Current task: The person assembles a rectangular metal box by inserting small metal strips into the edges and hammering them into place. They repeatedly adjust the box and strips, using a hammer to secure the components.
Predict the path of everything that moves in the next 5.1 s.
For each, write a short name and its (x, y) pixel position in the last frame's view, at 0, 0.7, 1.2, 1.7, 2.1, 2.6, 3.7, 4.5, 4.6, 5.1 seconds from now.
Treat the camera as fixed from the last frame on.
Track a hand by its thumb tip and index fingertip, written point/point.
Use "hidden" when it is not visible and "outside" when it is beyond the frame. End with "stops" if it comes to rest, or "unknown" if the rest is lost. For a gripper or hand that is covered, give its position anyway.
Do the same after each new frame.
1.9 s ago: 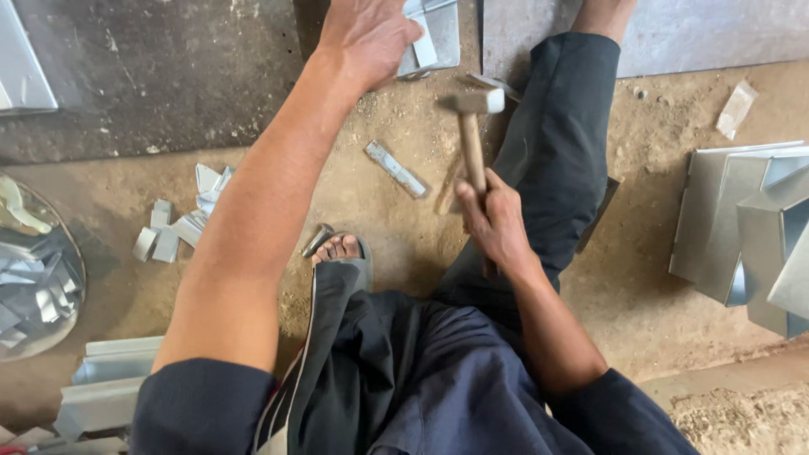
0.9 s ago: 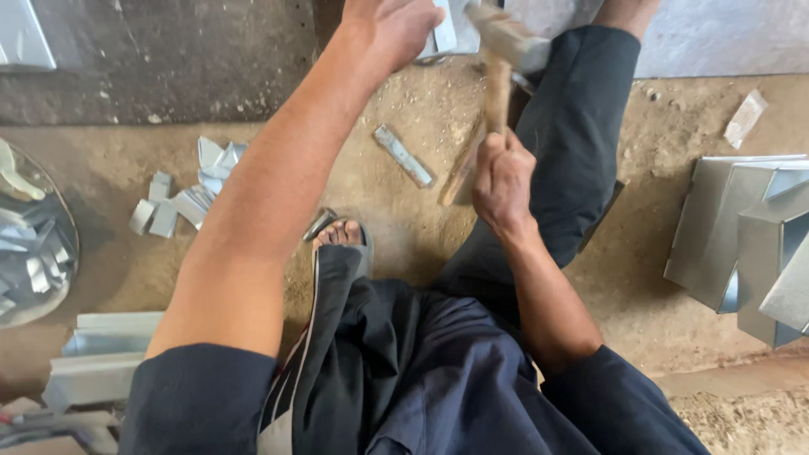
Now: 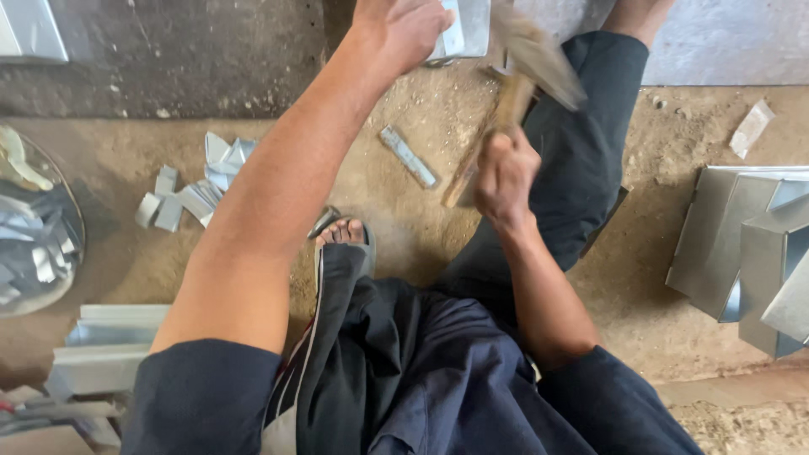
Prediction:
hammer with light wooden handle: (516, 95) (456, 159) (441, 160) stops
small metal strip: (148, 210) (148, 210) (148, 210) (148, 210) (148, 210) (140, 207) (369, 174) (412, 194) (415, 199) (414, 211)
left hand: (444, 22)/(440, 25) (466, 14)/outside (445, 5)/outside (239, 74)/(233, 89) (150, 217)/(140, 210) (130, 227)/(115, 204) (366, 179)/(353, 171) (410, 214)/(407, 198) (413, 217)/(409, 202) (411, 230)/(404, 215)
right hand: (495, 129)/(489, 151) (445, 170)/(458, 170) unknown

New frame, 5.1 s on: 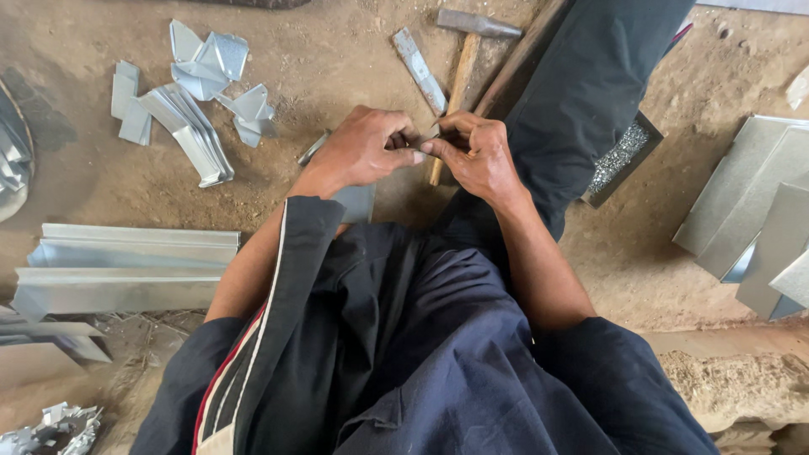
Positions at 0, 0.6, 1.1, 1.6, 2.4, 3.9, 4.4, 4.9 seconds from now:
small metal strip: (423, 136) (424, 135) (425, 137) (442, 115) outside outside outside outside
left hand: (419, 159)/(411, 141) (421, 153)/(411, 144) (412, 156)/(409, 143) (426, 135)/(423, 117) outside outside outside outside
right hand: (423, 145)/(439, 131) (423, 140)/(432, 130) (427, 144)/(439, 134) (437, 122)/(440, 106) outside outside outside outside

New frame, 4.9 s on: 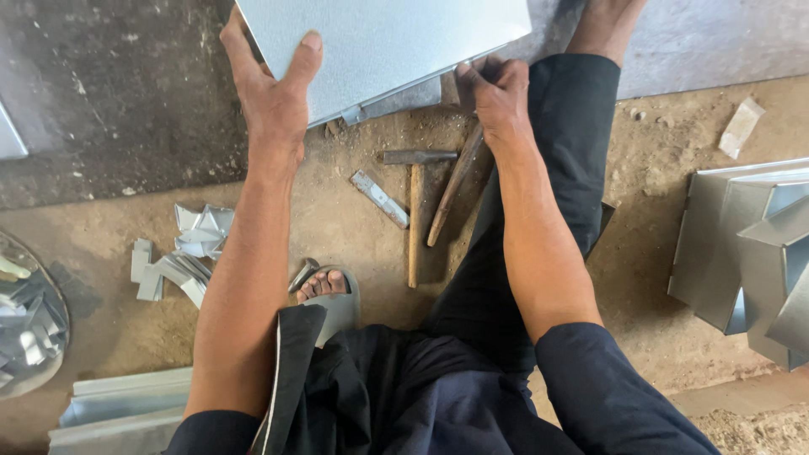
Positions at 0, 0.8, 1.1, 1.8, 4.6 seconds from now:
hammer with dark wooden handle: (456, 179) (456, 179) (456, 179) (444, 130) (483, 179)
rectangular sheet metal box: (383, 44) (321, 41) (317, 50) (312, 56) (296, 51)
small metal strip: (463, 76) (413, 91) stops
left hand: (314, 51)/(248, 6) (388, 77)/(424, 41) (392, 97)/(421, 78) (395, 118)/(409, 110) (378, 62)/(421, 20)
right hand: (459, 65)/(466, 80) (429, 83)/(436, 95) (449, 163)/(475, 163) (449, 153)/(450, 183) (594, 230)/(585, 230)

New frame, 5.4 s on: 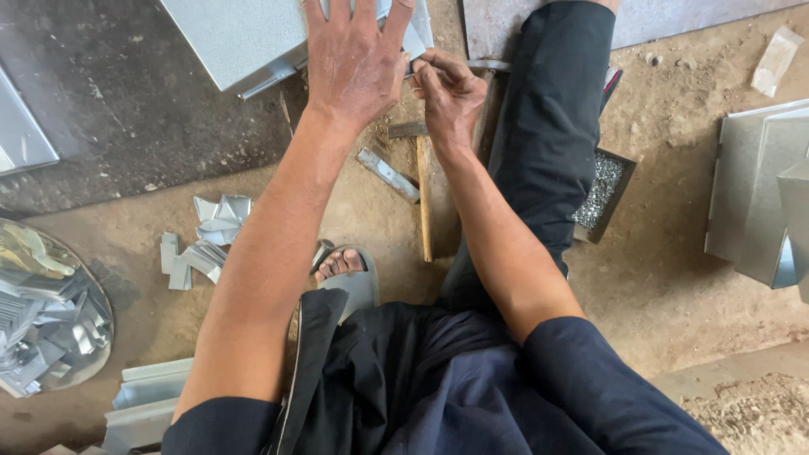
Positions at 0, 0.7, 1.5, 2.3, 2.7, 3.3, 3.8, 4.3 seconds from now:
hammer with light wooden handle: (422, 183) (422, 183) (465, 91) (466, 96) (474, 78) (437, 151) (429, 154) (429, 154)
rectangular sheet metal box: (278, 32) (270, 31) hidden (277, 48) (284, 27) outside outside outside
small metal strip: (413, 42) (413, 42) (413, 42) (413, 42) (413, 42) (413, 42) (386, 31) hidden
right hand: (421, 61)/(423, 52) (434, 124)/(436, 122) (473, 131)/(475, 162) (459, 133)/(467, 157) (490, 136)/(478, 167) (431, 166)/(448, 154) outside outside

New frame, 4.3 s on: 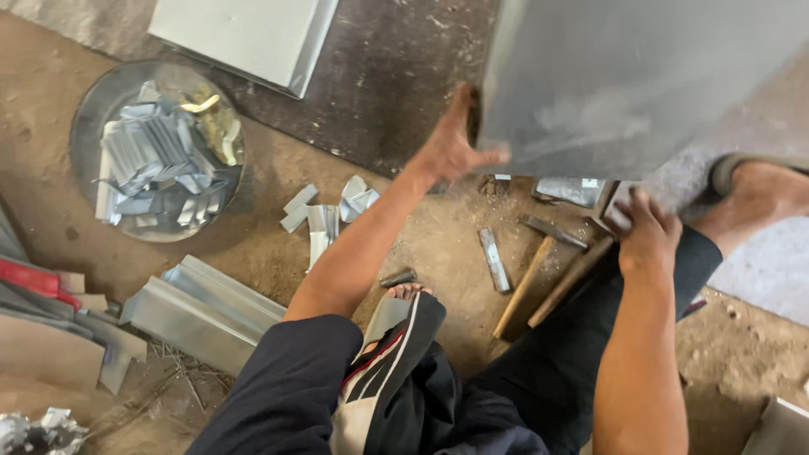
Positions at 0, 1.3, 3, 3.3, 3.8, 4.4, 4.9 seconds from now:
rectangular sheet metal box: (619, 82) (300, 80) hidden hidden hidden (371, 69) (371, 69)
rectangular sheet metal box: hidden hidden hidden hidden hidden (566, 197) (538, 184)
small metal strip: hidden (340, 97) hidden hidden hidden (299, 10) (299, 10)
left hand: (504, 162)/(486, 97) (264, 131)/(204, 107) unknown
right hand: (640, 192)/(645, 192) (512, 262)/(497, 260) (589, 378)/(596, 362) outside outside (588, 315)/(586, 310) (619, 252)/(644, 248)

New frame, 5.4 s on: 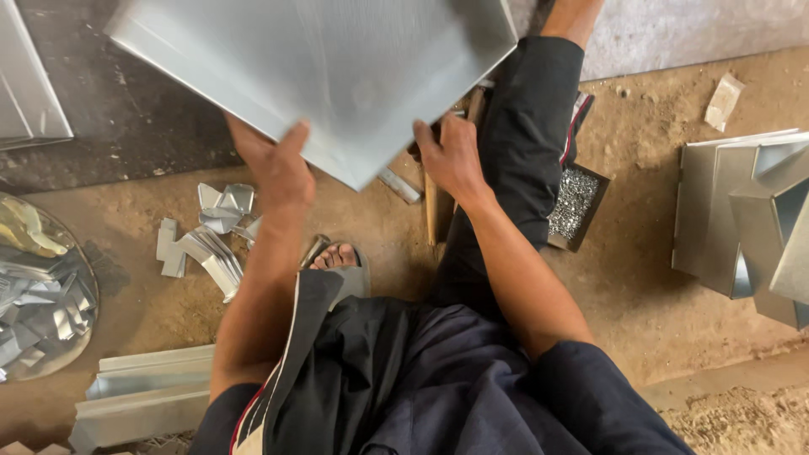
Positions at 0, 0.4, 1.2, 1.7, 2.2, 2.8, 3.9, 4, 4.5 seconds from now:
rectangular sheet metal box: (329, 70) (400, 47) (384, 17) (411, 36) (411, 46) (415, 43) (393, 49) (383, 54) hidden
flat steel bar: (399, 186) (399, 186) (380, 150) (417, 79) (427, 69) (443, 55) stops
left hand: (302, 125)/(247, 87) (285, 62)/(280, 53) (281, 49)/(283, 49) (300, 76)/(279, 54) (304, 84)/(293, 61) (297, 63)/(295, 55) (311, 66)/(316, 70) (307, 46)/(301, 39) unknown
right hand: (418, 121)/(424, 132) (425, 72)/(422, 98) (382, 158)/(374, 150) (407, 98)/(414, 96) (401, 89)/(422, 102) (548, 206)/(549, 211) (408, 111)/(408, 103) (410, 103)/(411, 94) (409, 84)/(407, 79)

